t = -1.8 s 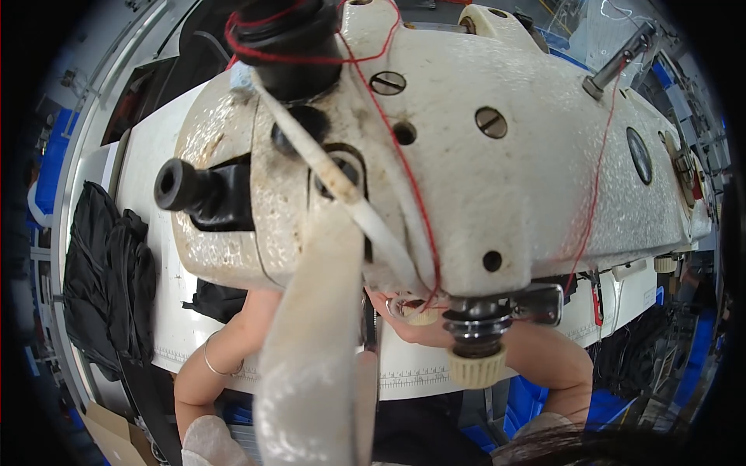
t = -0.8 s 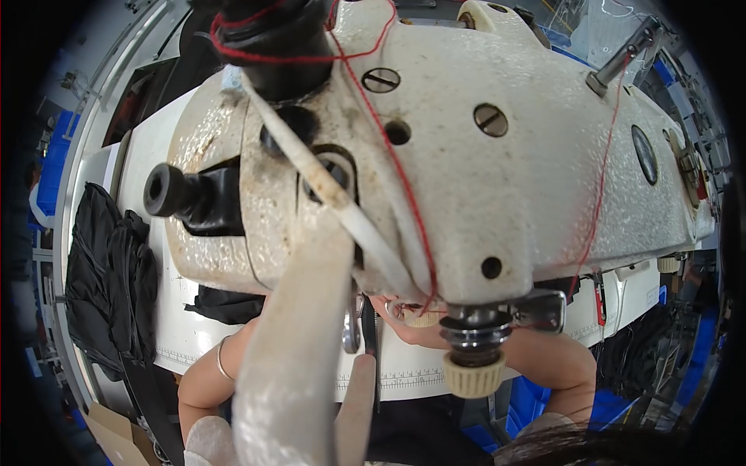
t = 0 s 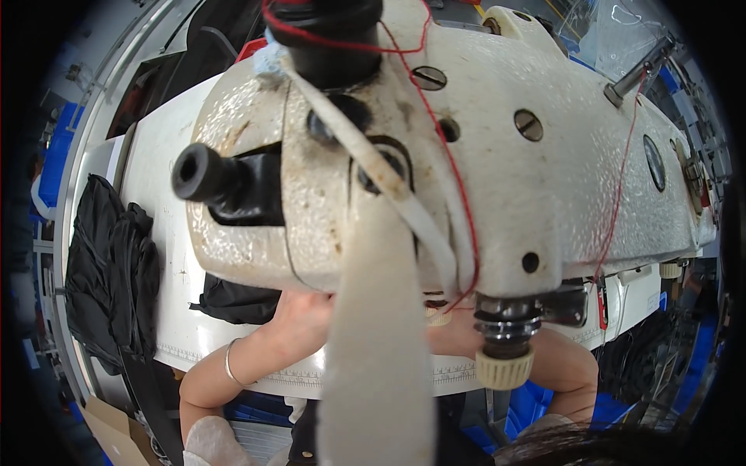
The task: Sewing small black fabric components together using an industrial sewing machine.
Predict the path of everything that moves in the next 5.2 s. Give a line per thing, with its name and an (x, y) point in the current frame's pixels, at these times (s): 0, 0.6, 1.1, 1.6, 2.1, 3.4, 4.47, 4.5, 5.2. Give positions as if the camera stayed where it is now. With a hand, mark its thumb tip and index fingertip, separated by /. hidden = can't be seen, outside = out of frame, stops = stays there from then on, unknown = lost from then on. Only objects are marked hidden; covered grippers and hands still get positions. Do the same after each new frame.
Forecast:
black fabric pouch with grey label: (237, 299) (243, 294) (241, 269) (241, 262) (239, 265) (239, 279) (236, 259) (237, 256) (253, 307)
black zipper strip: (374, 337) (377, 345) (369, 340) (369, 334) (369, 335) (370, 335) (352, 341) (353, 339) (372, 348)
left hand: (345, 300)/(351, 283) (353, 308)/(364, 286) (341, 297)/(358, 276) (342, 287)/(356, 269) (346, 285)/(360, 267) (353, 290)/(371, 269) (330, 273)/(343, 256) (329, 275)/(344, 257) (349, 330)/(368, 306)
right hand: (403, 322)/(407, 316) (399, 317)/(393, 303) (400, 310)/(373, 292) (389, 305)/(378, 299) (392, 307)/(380, 297) (396, 311)/(389, 292) (391, 292)/(372, 278) (392, 297)/(377, 284) (401, 330)/(393, 319)

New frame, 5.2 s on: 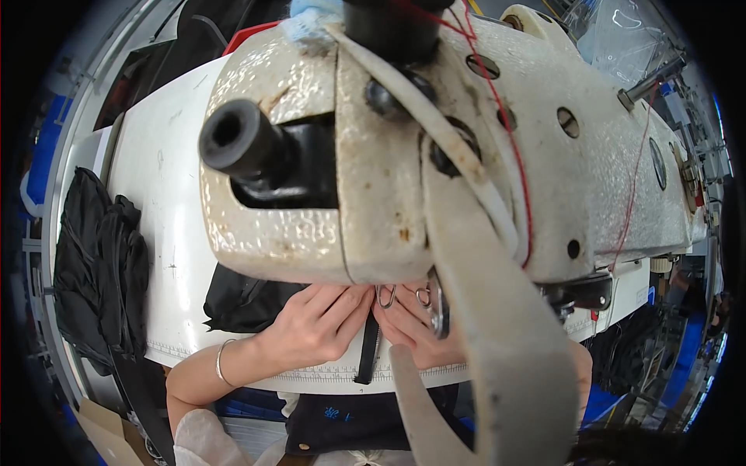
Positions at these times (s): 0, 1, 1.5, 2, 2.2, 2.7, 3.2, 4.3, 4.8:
black fabric pouch with grey label: (247, 301) (313, 291) (313, 288) (316, 288) (318, 286) (321, 284) (278, 284) hidden hidden
black zipper strip: (369, 340) (379, 300) (377, 301) (380, 293) (384, 290) (385, 287) hidden hidden hidden
left hand: (345, 322)/(364, 298) (340, 390)/(346, 382) (332, 374)/(353, 360) (348, 373)/(363, 356) (354, 369)/(371, 349) (354, 365)/(373, 346) (340, 299)/(360, 280) unknown
right hand: (398, 321)/(391, 310) (405, 362)/(387, 347) (400, 366)/(389, 354) (404, 369)/(394, 353) (406, 367)/(395, 353) (412, 364)/(401, 348) (391, 303)/(383, 288) (409, 294)/(405, 279) (410, 298)/(407, 284)

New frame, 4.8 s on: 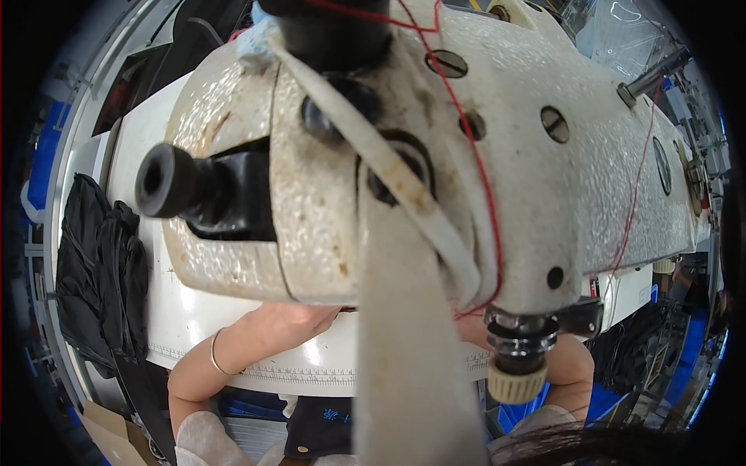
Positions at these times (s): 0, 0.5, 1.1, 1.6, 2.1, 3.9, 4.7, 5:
black fabric pouch with grey label: hidden (268, 280) (256, 160) (264, 192) (358, 371) (550, 337) hidden hidden
left hand: (330, 300)/(355, 283) (340, 300)/(360, 285) (336, 249)/(341, 233) (309, 256)/(313, 244) (285, 368)/(277, 360) (354, 354)/(363, 346) (125, 338)/(112, 326) (129, 335)/(118, 328)
right hand: (406, 300)/(403, 286) (404, 278)/(399, 262) (405, 281)/(390, 264) (380, 311)/(366, 294) (422, 328)/(442, 325) (534, 346)/(542, 339) (139, 354)/(125, 339) (124, 311)/(127, 305)

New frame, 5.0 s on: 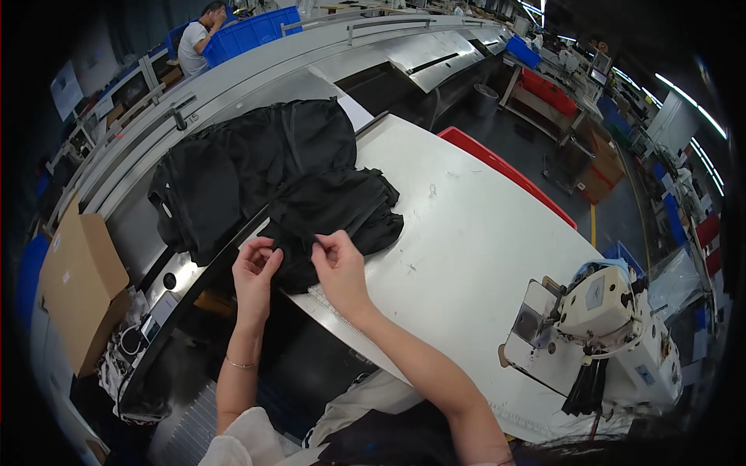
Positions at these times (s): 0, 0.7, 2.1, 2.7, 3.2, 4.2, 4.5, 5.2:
black fabric pouch with grey label and size tag: (326, 221) (534, 235) (480, 350) (493, 350) (484, 351) (509, 328) stops
black zipper strip: hidden hidden hidden hidden hidden (573, 382) (570, 382) (564, 397)
left hand: (277, 255)/(269, 238) (288, 250)/(308, 231) (521, 306)/(525, 298) (530, 300)/(536, 294) (500, 276)/(503, 271) (559, 377)/(572, 369) (566, 353)/(580, 352) (584, 348)/(587, 341)
right hand: (321, 242)/(325, 241) (517, 270)/(521, 261) (483, 401)/(485, 374) (502, 385)/(500, 359) (562, 372)/(566, 377) (605, 331)/(604, 333) (609, 326)/(607, 326) (613, 355)/(608, 354)

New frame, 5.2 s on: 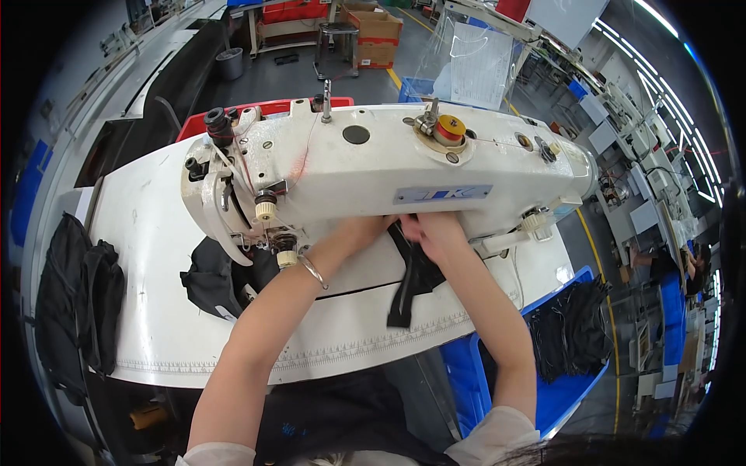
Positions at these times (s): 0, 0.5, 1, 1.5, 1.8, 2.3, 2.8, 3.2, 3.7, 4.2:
black fabric pouch with grey label and size tag: (227, 277) (227, 277) (227, 277) (227, 277) (227, 277) (227, 277) (206, 249) (194, 279) hidden hidden
black zipper strip: (408, 277) (392, 373) (275, 390) (271, 376) (284, 419) (319, 395) (301, 326) (298, 339) (295, 344) (294, 348)
left hand: (395, 209)/(396, 198) (386, 360)/(394, 355) (270, 398)/(260, 383) (200, 370)/(195, 358) (136, 386)/(137, 375) (290, 371)/(299, 362) (253, 289)/(253, 267) (261, 303)/(269, 287) (247, 297)/(258, 282) (255, 315)/(265, 300)
right hand: (422, 194)/(415, 197) (404, 383)/(389, 366) (286, 404)/(278, 383) (387, 372)/(375, 364) (490, 373)/(468, 374) (321, 404)/(311, 389) (311, 299)/(294, 280) (314, 311)/(303, 297) (308, 318)/(292, 306) (295, 326)/(277, 302)

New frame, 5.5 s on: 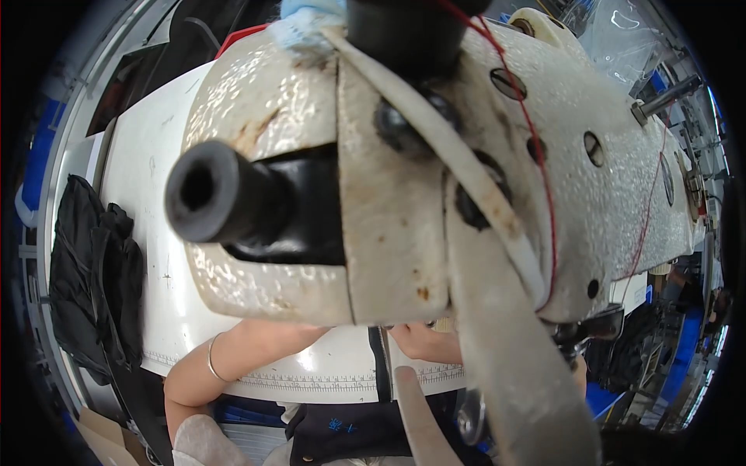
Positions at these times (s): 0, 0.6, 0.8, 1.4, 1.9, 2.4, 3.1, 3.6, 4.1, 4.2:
black fabric pouch with grey label and size tag: hidden (223, 225) (229, 224) (225, 218) (244, 223) (253, 250) (261, 307) (261, 308) (246, 245) (279, 273)
black zipper strip: (380, 361) (380, 346) (382, 346) (384, 348) (383, 337) (380, 332) (375, 348) (379, 355) (372, 330) (378, 333)
left hand: (330, 299)/(351, 284) (334, 298)/(354, 277) (341, 283)/(359, 264) (343, 284)/(366, 262) (332, 297)/(347, 270) (343, 301)/(339, 293) (341, 327)/(354, 310) (345, 329)/(364, 308) (334, 304)/(336, 292) (329, 366)/(332, 354)
right hand: (419, 299)/(406, 290) (395, 300)/(376, 281) (395, 296)/(376, 277) (402, 288)/(387, 263) (415, 285)/(403, 254) (398, 300)/(384, 286) (399, 337)/(389, 322) (400, 334)/(379, 320) (400, 325)/(372, 315) (397, 369)/(369, 360)

